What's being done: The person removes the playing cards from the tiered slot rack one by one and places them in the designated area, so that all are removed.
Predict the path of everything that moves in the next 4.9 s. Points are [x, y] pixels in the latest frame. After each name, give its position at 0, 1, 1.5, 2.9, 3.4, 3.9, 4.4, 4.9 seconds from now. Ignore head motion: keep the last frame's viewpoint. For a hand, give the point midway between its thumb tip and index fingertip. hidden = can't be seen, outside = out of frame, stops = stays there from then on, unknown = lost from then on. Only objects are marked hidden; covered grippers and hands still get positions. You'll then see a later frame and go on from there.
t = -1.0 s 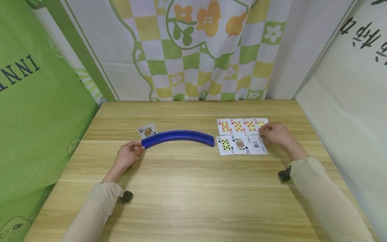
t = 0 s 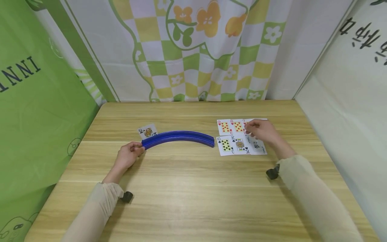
right hand: [248, 127] [231, 124] [224, 124] [196, 123] [188, 125] [180, 125] [173, 125] [164, 126]

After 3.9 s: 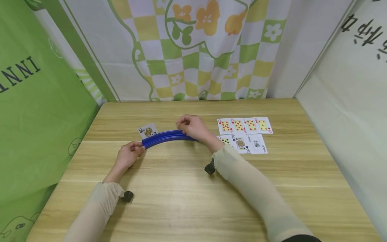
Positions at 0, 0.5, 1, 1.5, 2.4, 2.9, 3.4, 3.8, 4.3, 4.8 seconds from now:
queen of clubs playing card: [149, 132] [149, 132] [149, 132] [149, 132] [150, 131] [153, 129] [161, 130] [168, 131] [176, 129] [184, 128]
left hand: [147, 146] [147, 146] [147, 146] [147, 146] [147, 146] [147, 146] [147, 146] [146, 145] [144, 142] [143, 137]
right hand: [180, 125] [173, 125] [164, 125] [160, 125] [159, 124] [162, 121] [169, 121] [174, 121] [183, 119] [191, 118]

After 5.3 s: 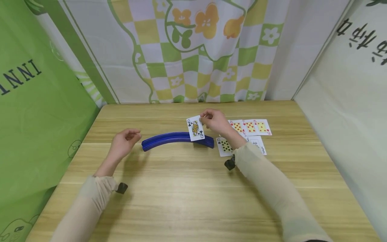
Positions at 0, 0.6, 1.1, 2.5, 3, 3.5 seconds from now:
queen of clubs playing card: [195, 128] [208, 127] [220, 127] [254, 131] [263, 135] [268, 140]
left hand: [144, 132] [146, 128] [147, 126] [152, 119] [155, 115] [158, 113]
right hand: [202, 119] [215, 117] [227, 117] [261, 122] [269, 125] [273, 129]

